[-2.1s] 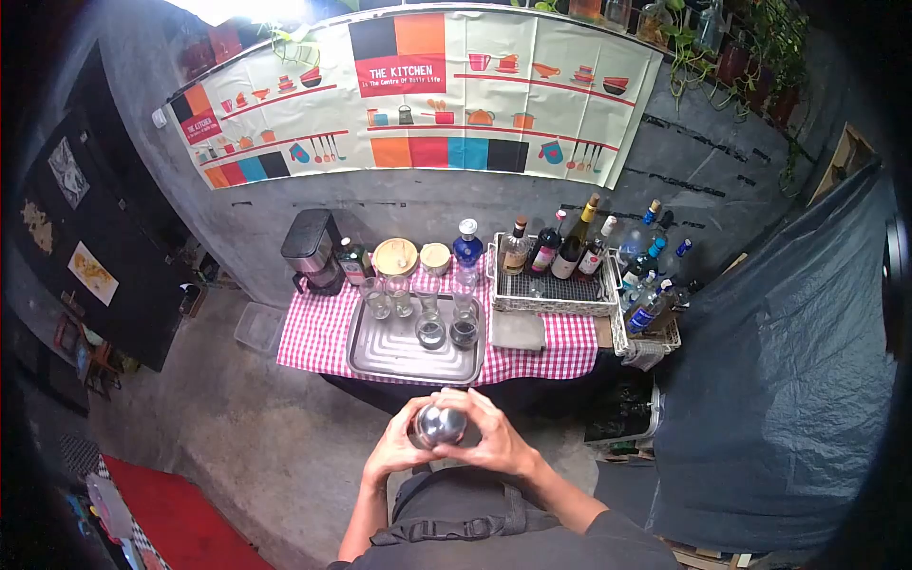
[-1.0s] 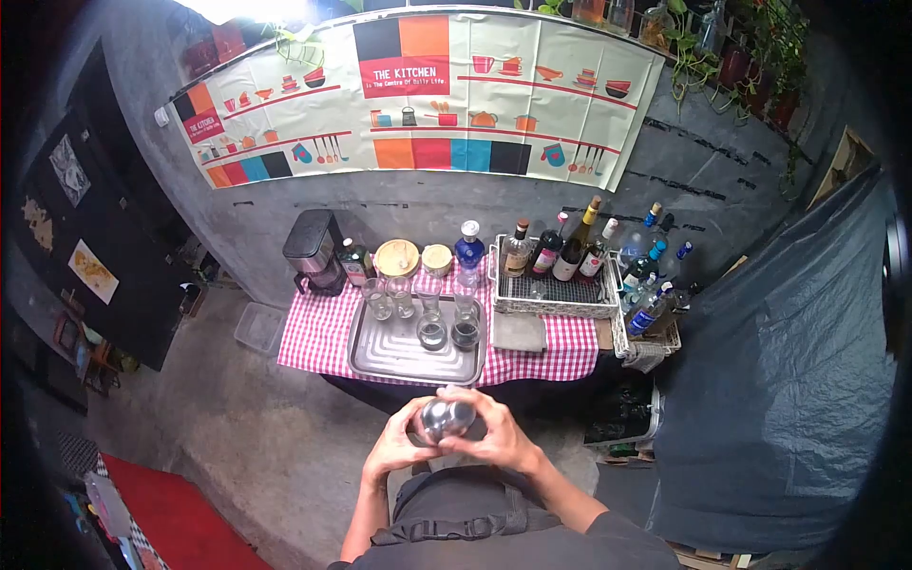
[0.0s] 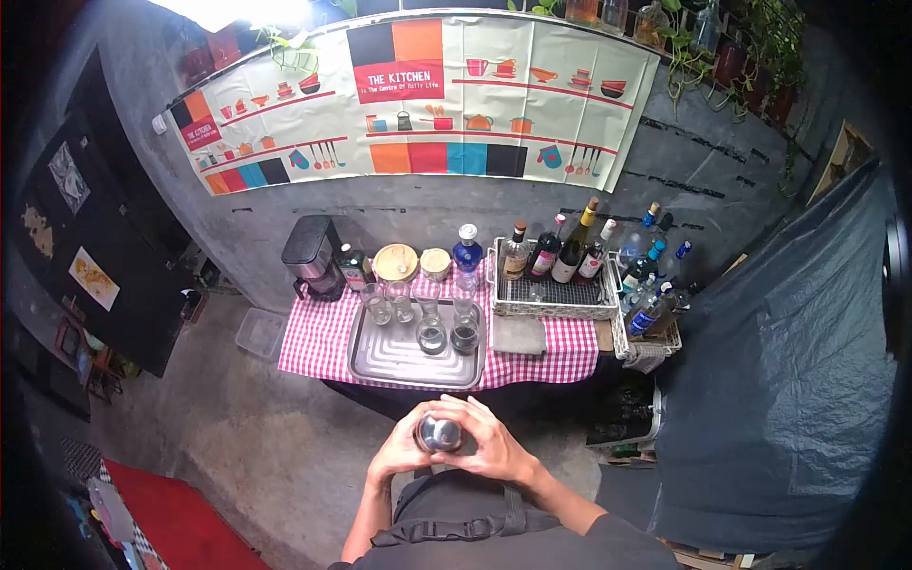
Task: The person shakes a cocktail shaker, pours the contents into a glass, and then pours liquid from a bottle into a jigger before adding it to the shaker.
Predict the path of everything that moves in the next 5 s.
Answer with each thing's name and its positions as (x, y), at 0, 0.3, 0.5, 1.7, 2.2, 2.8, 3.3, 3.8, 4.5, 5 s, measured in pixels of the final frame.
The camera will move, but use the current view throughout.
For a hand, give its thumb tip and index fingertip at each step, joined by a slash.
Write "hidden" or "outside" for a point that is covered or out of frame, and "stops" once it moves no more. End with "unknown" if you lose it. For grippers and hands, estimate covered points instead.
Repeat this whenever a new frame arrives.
steel cocktail shaker cup: (435, 435) (435, 431) (432, 429) (394, 435) (387, 437) (411, 427) (415, 441) (427, 439) (471, 390) (488, 375)
steel shaker lid: (442, 432) (436, 421) (447, 414) (403, 431) (404, 426) (417, 423) (439, 426) (492, 441) (555, 342) (552, 328)
left hand: (450, 458)/(448, 406) (451, 454)/(446, 409) (451, 458)/(445, 409) (410, 460)/(412, 413) (401, 464)/(409, 420) (423, 443)/(427, 413) (426, 465)/(432, 422) (439, 464)/(439, 425) (490, 406)/(474, 377) (509, 387)/(489, 361)
right hand: (438, 455)/(437, 408) (431, 446)/(432, 402) (440, 443)/(443, 397) (393, 452)/(398, 411) (389, 445)/(405, 406) (393, 432)/(407, 400) (426, 437)/(437, 410) (518, 424)/(492, 424) (567, 326)/(561, 337) (562, 328)/(564, 324)

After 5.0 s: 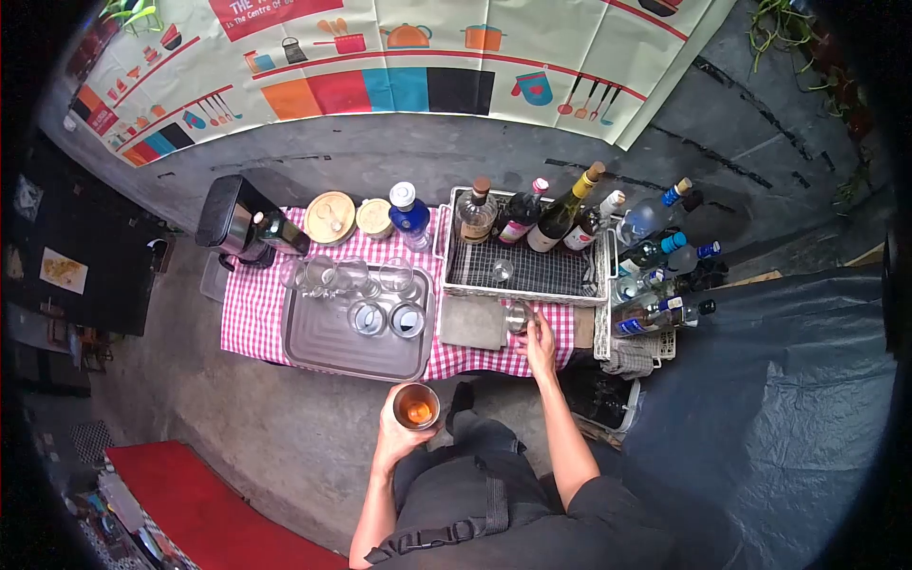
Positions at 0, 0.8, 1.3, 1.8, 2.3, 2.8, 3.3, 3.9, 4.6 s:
steel cocktail shaker cup: (416, 408) (445, 408) (426, 407) (420, 346) (422, 297) (423, 278) (421, 278) (419, 275) (406, 264)
left hand: (441, 425)/(418, 389) (458, 426)/(441, 386) (427, 428)/(409, 391) (302, 366)/(298, 362) (302, 359)/(285, 342) (299, 348)/(280, 338) unknown
right hand: (530, 321)/(536, 310) (444, 440)/(443, 375) (416, 437)/(421, 380) (393, 364)/(430, 322) (405, 313)/(435, 271) (417, 303)/(427, 253) (420, 302)/(424, 255) (418, 300)/(422, 253) (396, 289)/(415, 241)

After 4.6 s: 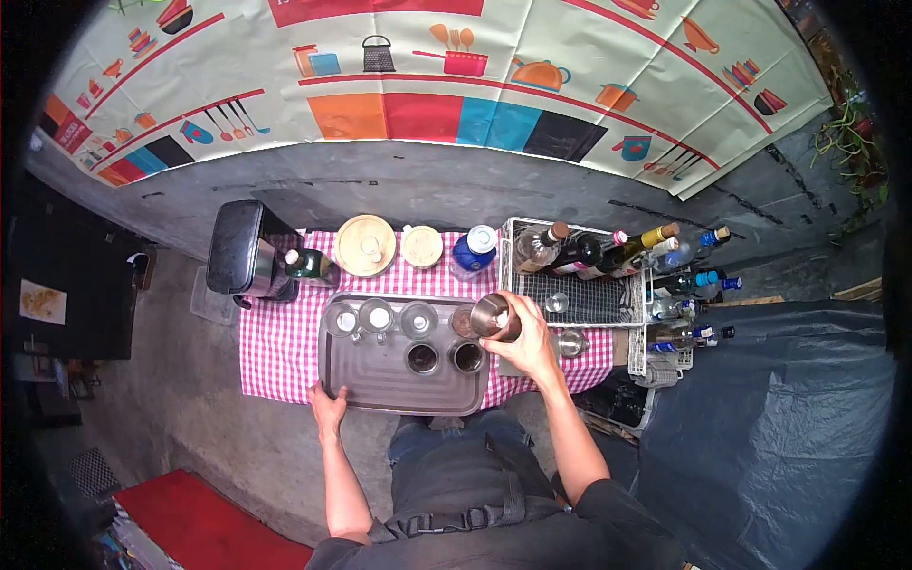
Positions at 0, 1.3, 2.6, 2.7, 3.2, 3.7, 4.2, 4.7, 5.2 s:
steel cocktail shaker cup: (494, 318) (444, 320) (485, 318) (498, 320) (502, 325) (500, 324) (499, 324) (480, 321) (441, 326)
right hand: (486, 344)/(503, 293) (450, 345)/(444, 296) (473, 345)/(495, 292) (487, 345)/(509, 294) (499, 349)/(509, 302) (498, 349)/(505, 302) (499, 347)/(504, 300) (477, 349)/(491, 296) (445, 350)/(441, 302)

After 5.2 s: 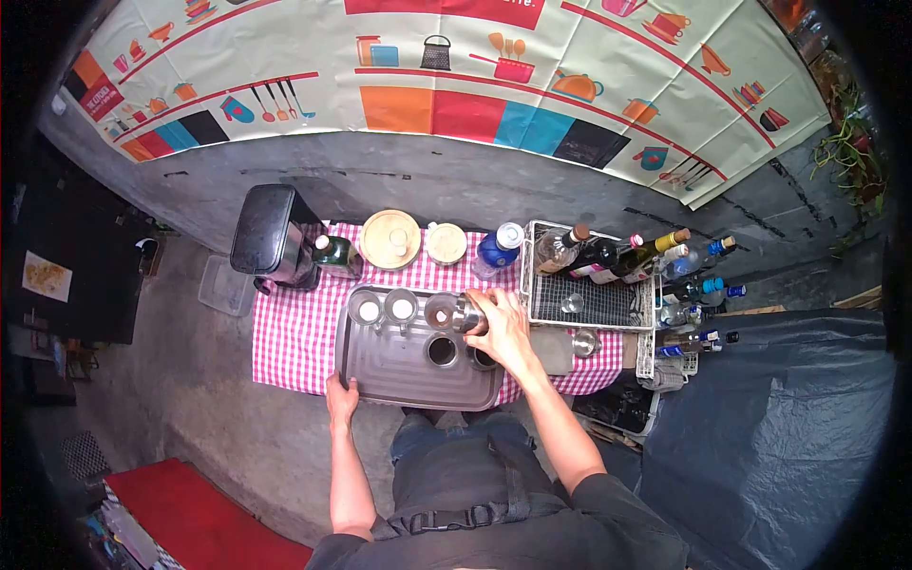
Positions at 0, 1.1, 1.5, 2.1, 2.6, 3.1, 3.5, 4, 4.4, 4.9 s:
steel cocktail shaker cup: (469, 315) (497, 311) (522, 316) (516, 315) (521, 316) (557, 377) (549, 430) (604, 440) (622, 409) (632, 360)
left hand: (352, 379)/(334, 371) (352, 379)/(334, 371) (352, 379)/(335, 371) (352, 378)/(335, 370) (353, 379)/(336, 370) (344, 384)/(333, 380) (409, 423)/(391, 443) (525, 453)/(511, 466) (541, 432)/(536, 423) (539, 398)/(533, 391)
right hand: (470, 340)/(471, 292) (491, 340)/(507, 287) (520, 341)/(530, 293) (519, 338)/(517, 292) (516, 342)/(528, 295) (535, 388)/(577, 364) (530, 444)/(564, 413) (586, 456)/(612, 423) (606, 421)/(633, 395) (618, 368)/(644, 348)

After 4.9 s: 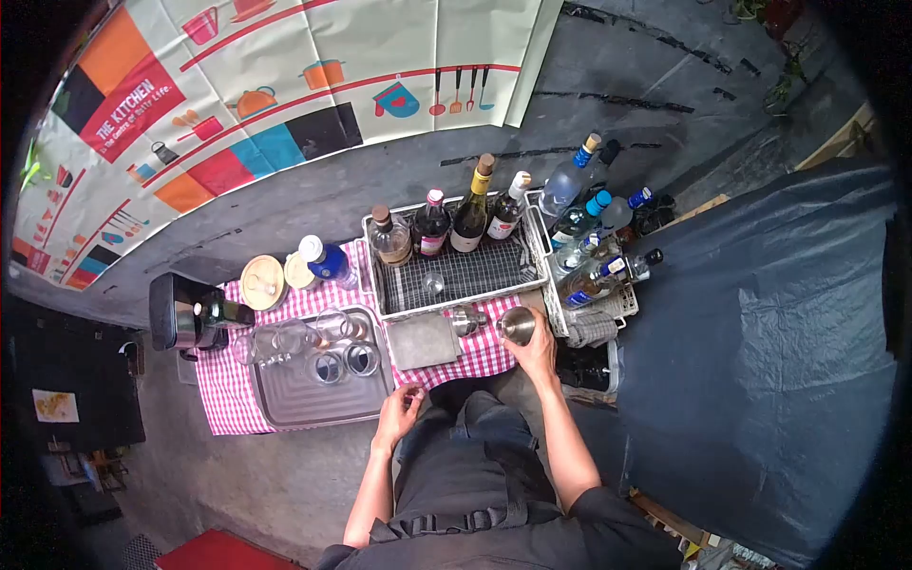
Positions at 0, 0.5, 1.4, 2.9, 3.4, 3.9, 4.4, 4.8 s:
clear whiskey bottle: (390, 239) (390, 239) (389, 238) (461, 400) (439, 447) (456, 471) hidden hidden
brown-topped cork stopper: (380, 212) (380, 212) (379, 214) (440, 404) (430, 462) hidden hidden hidden
left hand: (421, 394)/(418, 387) (441, 380)/(426, 361) (401, 235)/(359, 222) (475, 395)/(464, 391) (444, 440)/(443, 442) (474, 470)/(457, 470) (466, 474)/(450, 473) (467, 477)/(453, 479)
right hand: (504, 340)/(530, 308) (504, 328)/(526, 292) (534, 313)/(548, 288) (483, 351)/(440, 374) (438, 464)/(441, 427) (452, 478)/(462, 464) (443, 481)/(460, 468) (433, 481)/(458, 473)

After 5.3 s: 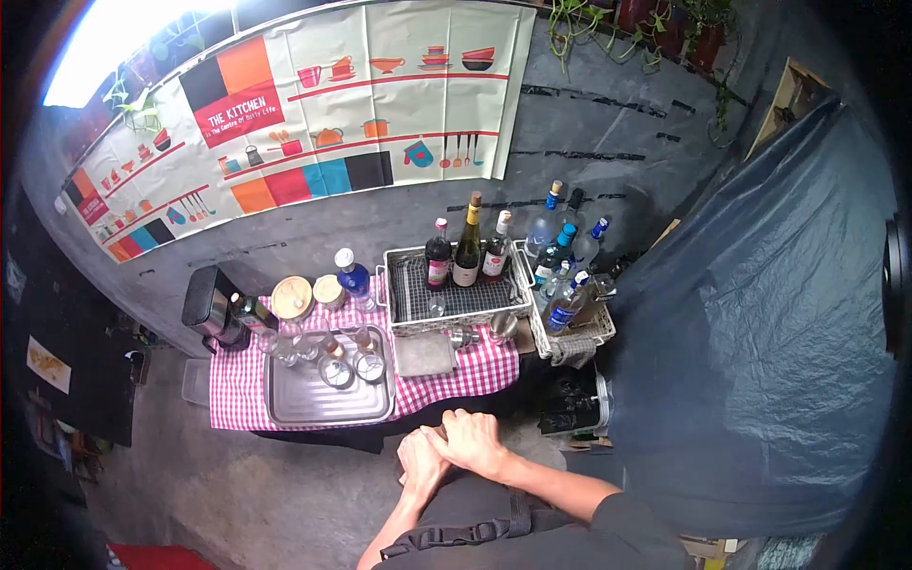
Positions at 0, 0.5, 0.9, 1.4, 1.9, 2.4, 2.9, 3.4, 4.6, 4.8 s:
clear whiskey bottle: hidden (404, 472) (435, 446) (403, 448) (403, 439) (410, 415) (415, 406) (409, 420) (466, 328) (474, 325)
brown-topped cork stopper: hidden hidden (452, 426) (458, 413) (451, 310) (406, 305) stops
small clear glass jigger: (436, 305) (436, 305) (436, 305) (436, 305) (436, 305) (436, 305) (436, 305) (436, 305) (494, 319) (498, 319)
left hand: (449, 434)/(438, 443) (447, 438)/(436, 443) (438, 439)/(433, 441) (411, 437)/(406, 439) (411, 424)/(409, 428) (411, 399)/(414, 404) (419, 389)/(420, 398) (413, 402)/(414, 409) (470, 334)/(456, 334) (479, 332)/(463, 330)
right hand: (432, 427)/(454, 427) (431, 433)/(449, 432) (446, 415)/(453, 425) (446, 421)/(454, 412) (446, 320)/(446, 307) (410, 313)/(404, 302) (444, 286)/(446, 272) (463, 302)/(458, 283) (492, 329)/(494, 304) (496, 329)/(499, 305)

